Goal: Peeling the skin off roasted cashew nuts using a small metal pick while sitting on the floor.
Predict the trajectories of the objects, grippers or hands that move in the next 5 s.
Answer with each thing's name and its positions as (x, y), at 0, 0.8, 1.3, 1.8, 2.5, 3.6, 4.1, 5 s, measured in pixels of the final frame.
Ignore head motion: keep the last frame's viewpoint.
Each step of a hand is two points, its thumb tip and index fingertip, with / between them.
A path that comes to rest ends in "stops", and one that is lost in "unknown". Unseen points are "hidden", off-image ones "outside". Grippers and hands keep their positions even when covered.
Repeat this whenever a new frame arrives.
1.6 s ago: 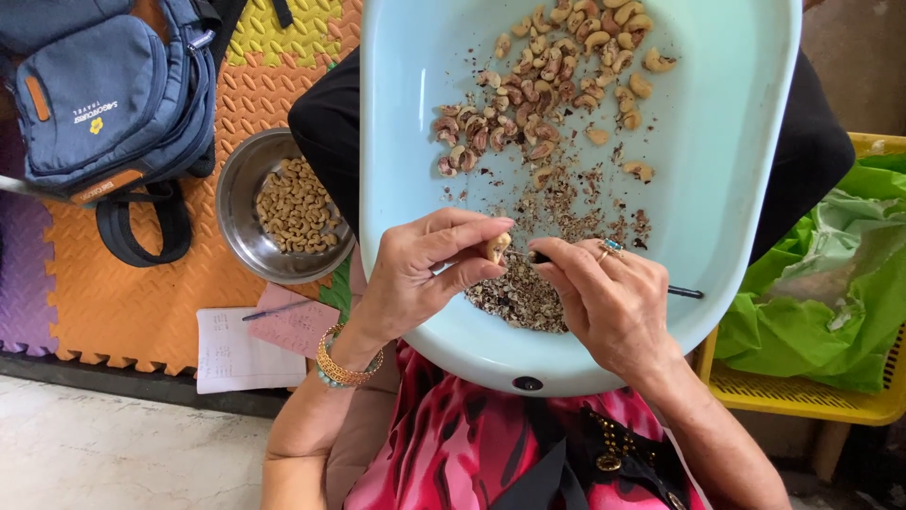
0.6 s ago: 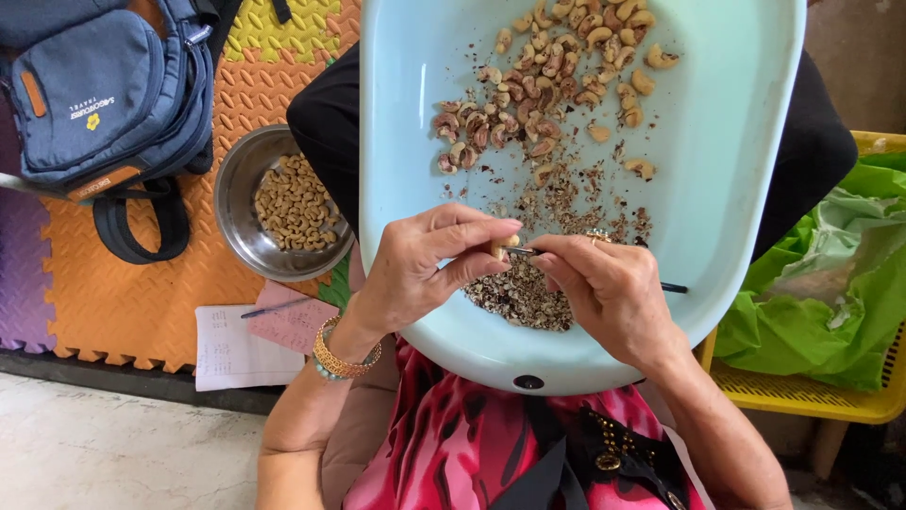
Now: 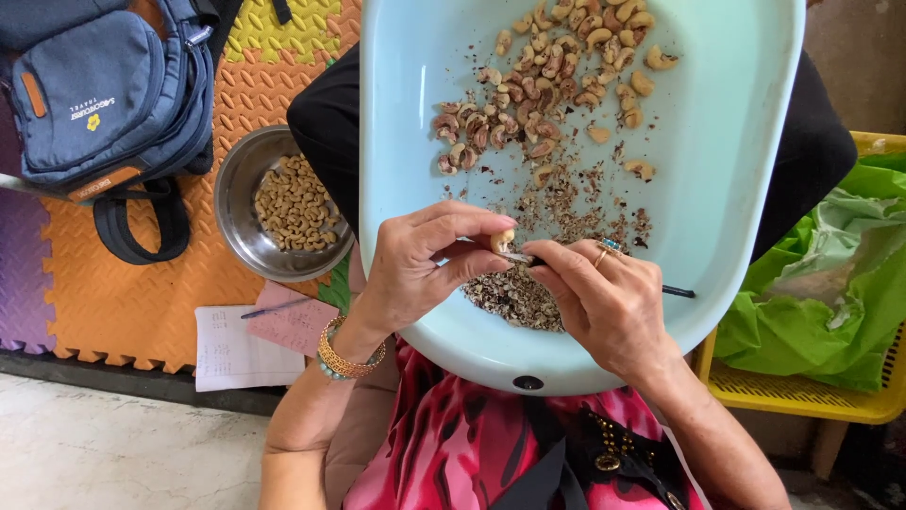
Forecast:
small black-handled metal pick: (599, 275) (611, 274) (611, 275) (618, 280) (618, 274) (592, 280) (588, 279) (575, 293)
pale cashew nut: (503, 242) (505, 243) (506, 247) (504, 249) (493, 250) (503, 263) (499, 260) (493, 259)
left hand: (504, 262)/(507, 225) (506, 266)/(508, 224) (509, 269)/(512, 226) (508, 273)/(510, 228) (498, 270)/(503, 230) (511, 292)/(519, 243) (503, 283)/(513, 239) (493, 283)/(505, 240)
right hand: (540, 264)/(529, 247) (547, 261)/(536, 248) (550, 262)/(537, 252) (544, 258)/(535, 249) (582, 269)/(573, 244) (552, 269)/(536, 258) (545, 268)/(535, 260) (548, 276)/(524, 286)

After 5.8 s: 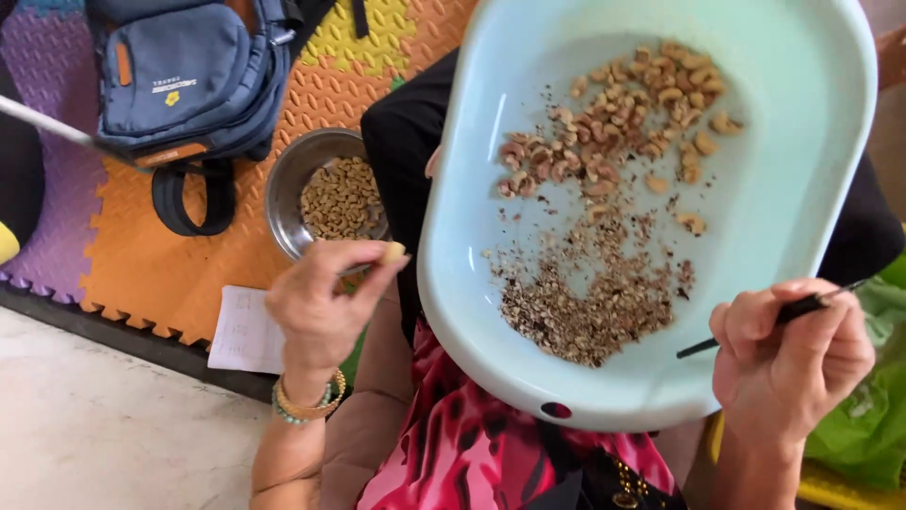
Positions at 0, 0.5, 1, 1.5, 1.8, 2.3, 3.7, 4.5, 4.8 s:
small black-handled metal pick: (776, 316) (787, 333) (798, 338) (781, 307) (708, 283) (698, 306) (664, 303) (653, 301) (651, 304)
pale cashew nut: (394, 252) (289, 199) hidden hidden hidden hidden hidden hidden hidden
cashew nut with dark skin specks: (692, 222) (692, 222) (692, 222) (708, 208) (688, 244) (638, 276) (589, 253) stops
left hand: (404, 264)/(377, 249) (290, 193)/(276, 196) (572, 200)/(595, 168) (706, 212)/(728, 199) (683, 251)/(700, 240) (623, 296)/(641, 262) (584, 282)/(603, 237) stops
right hand: (835, 305)/(777, 298) (859, 338)/(803, 316) (879, 337)/(819, 319) (846, 296)/(792, 275) (670, 262)/(692, 242) (650, 281)/(661, 270) (614, 284)/(599, 261) stops

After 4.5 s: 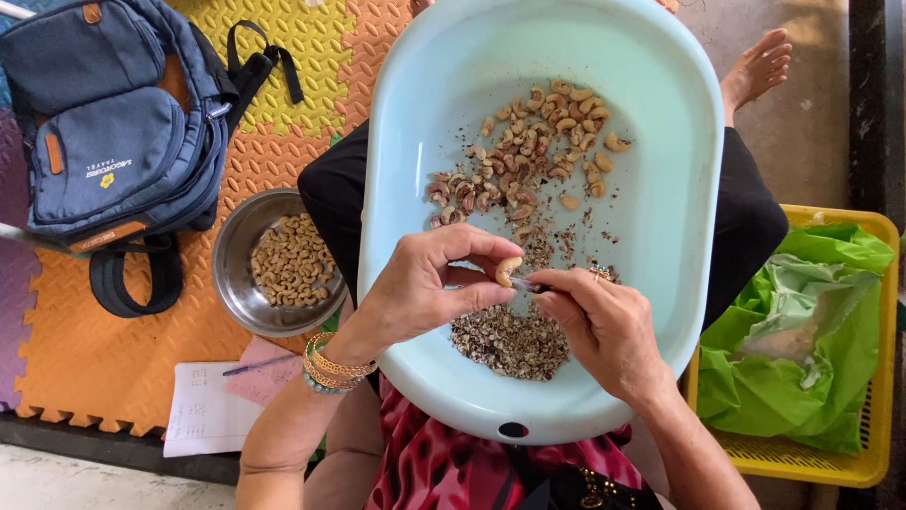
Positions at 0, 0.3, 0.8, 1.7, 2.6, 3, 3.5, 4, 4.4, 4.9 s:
right hand: (544, 291)/(529, 277) (541, 291)/(526, 279) (539, 293)/(527, 280) (535, 291)/(523, 282) (553, 270)/(540, 256) (549, 274)/(532, 260) (556, 278)/(541, 261) (549, 283)/(539, 265) (547, 286)/(537, 267) (564, 276)/(551, 256)

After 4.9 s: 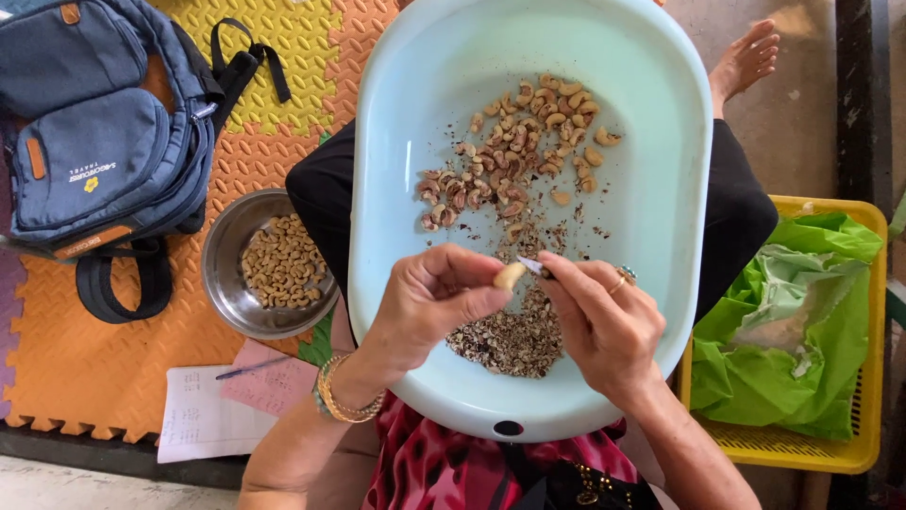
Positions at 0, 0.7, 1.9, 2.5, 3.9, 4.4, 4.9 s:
right hand: (555, 277)/(542, 257) (541, 286)/(530, 272) (528, 297)/(515, 281) (529, 294)/(513, 276) (526, 297)/(513, 279) (547, 290)/(531, 272) (531, 293)/(517, 279)

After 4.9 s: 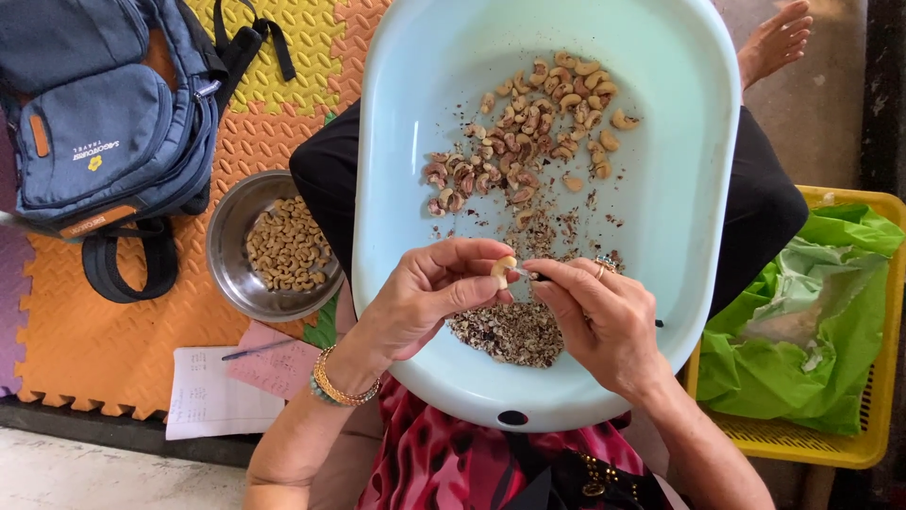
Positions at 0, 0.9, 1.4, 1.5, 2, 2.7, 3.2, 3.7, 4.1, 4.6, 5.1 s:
small black-handled metal pick: (586, 296) (581, 298) (588, 296) (591, 296) (593, 296) (580, 293) (577, 292) (563, 312) (564, 312) (574, 308) (582, 306)
left hand: (495, 285)/(506, 251) (497, 291)/(505, 247) (499, 290)/(505, 249) (499, 289)/(505, 249) (493, 287)/(503, 249) (505, 281)/(513, 254) (506, 302)/(514, 256) (481, 296)/(482, 243) (487, 298)/(484, 245) (494, 302)/(488, 256) (493, 296)/(482, 245)
right hand: (542, 281)/(527, 267) (532, 285)/(520, 271) (537, 284)/(523, 265) (537, 282)/(524, 265) (544, 281)/(528, 258) (534, 277)/(531, 265) (532, 280)/(529, 265) (527, 304)/(509, 286) (522, 305)/(506, 287) (523, 301)/(509, 282) (536, 296)/(516, 276)

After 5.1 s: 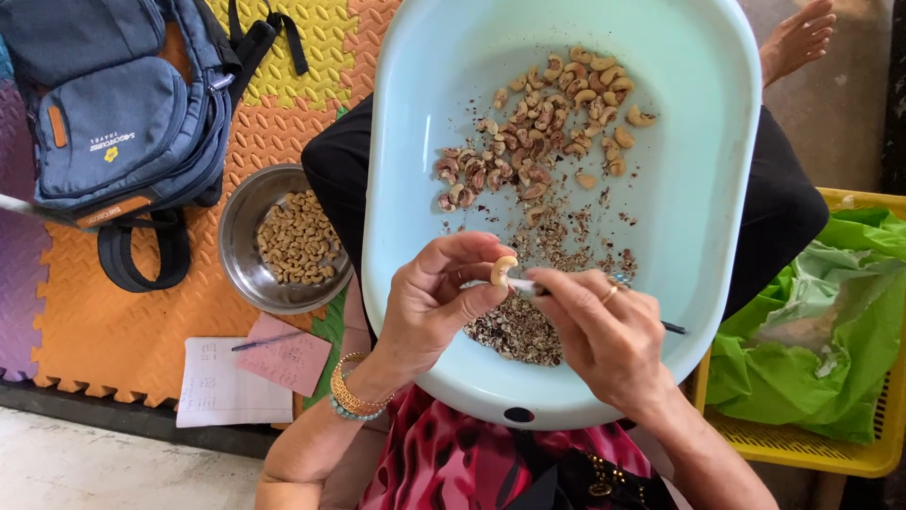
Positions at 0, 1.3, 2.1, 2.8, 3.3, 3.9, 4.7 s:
small black-handled metal pick: (593, 305) (592, 312) (591, 307) (602, 305) (578, 310) (568, 292) (598, 311)
cashew nut with dark skin specks: (501, 269) (506, 275) (507, 272) (481, 278) (471, 282) (490, 286) (487, 285)
left hand: (503, 292)/(494, 241) (499, 295)/(494, 242) (491, 289)/(502, 246) (462, 290)/(484, 257) (457, 287)/(469, 265) (475, 304)/(489, 268) (483, 310)/(487, 274)
right hand: (547, 294)/(527, 273) (541, 301)/(526, 281) (554, 293)/(539, 275) (573, 293)/(572, 272) (522, 315)/(538, 281) (530, 288)/(519, 271) (526, 296)/(520, 276)

